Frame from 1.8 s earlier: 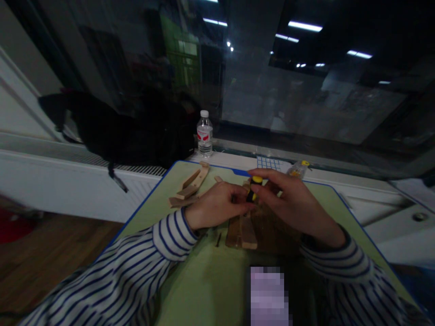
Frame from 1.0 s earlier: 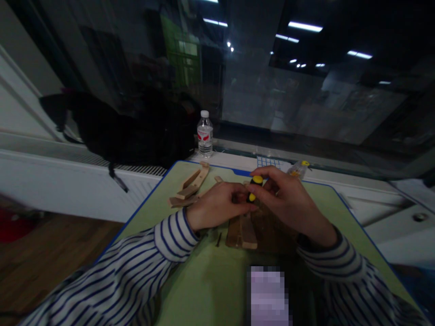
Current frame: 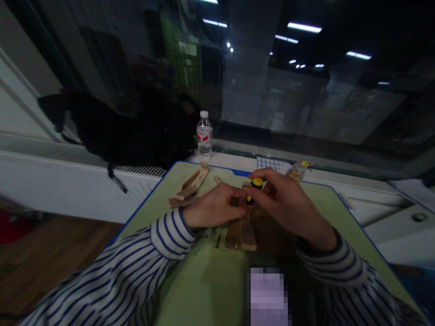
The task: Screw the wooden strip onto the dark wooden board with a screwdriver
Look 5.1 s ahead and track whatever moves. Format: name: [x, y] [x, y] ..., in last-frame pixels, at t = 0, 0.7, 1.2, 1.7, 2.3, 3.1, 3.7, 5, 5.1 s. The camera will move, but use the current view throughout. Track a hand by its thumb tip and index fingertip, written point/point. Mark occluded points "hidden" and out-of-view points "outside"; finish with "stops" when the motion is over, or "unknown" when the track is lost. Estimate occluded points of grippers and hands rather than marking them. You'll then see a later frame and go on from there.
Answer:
right hand: [247, 191]/[249, 180] [254, 192]/[245, 177] [249, 191]/[247, 179] [258, 190]/[249, 172] [254, 189]/[244, 178] [247, 190]/[247, 172] [254, 189]/[244, 178] [251, 191]/[245, 179] [249, 191]/[245, 180]

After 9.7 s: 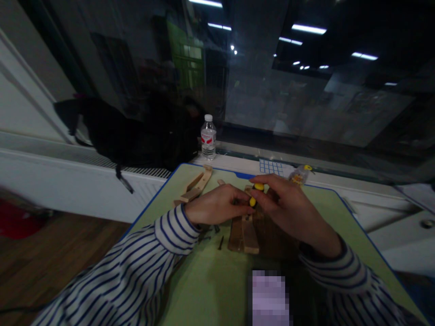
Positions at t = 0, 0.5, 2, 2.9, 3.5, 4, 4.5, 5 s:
left hand: [252, 210]/[250, 212] [256, 212]/[251, 209] [255, 213]/[252, 210] [249, 274]/[251, 242] [247, 251]/[253, 245] [252, 258]/[251, 245] [252, 256]/[251, 244] [251, 253]/[252, 243]

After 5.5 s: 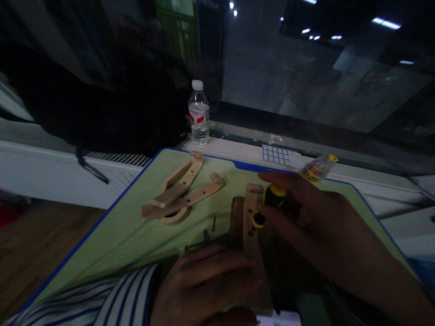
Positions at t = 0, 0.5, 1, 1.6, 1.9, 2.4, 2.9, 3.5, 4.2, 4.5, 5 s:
left hand: [256, 322]/[262, 287] [257, 313]/[261, 289] [250, 301]/[261, 285] [280, 227]/[263, 208] [276, 224]/[260, 212] [277, 226]/[260, 213] [268, 224]/[258, 219] [267, 226]/[257, 223] [267, 228]/[255, 226] [262, 228]/[257, 228] [269, 232]/[257, 224]
right hand: [267, 211]/[258, 180] [276, 212]/[255, 178] [271, 207]/[258, 177] [285, 206]/[260, 179] [280, 206]/[260, 176] [281, 204]/[259, 185] [280, 203]/[259, 184] [275, 205]/[261, 186] [283, 210]/[260, 189] [278, 209]/[261, 192] [274, 213]/[260, 194]

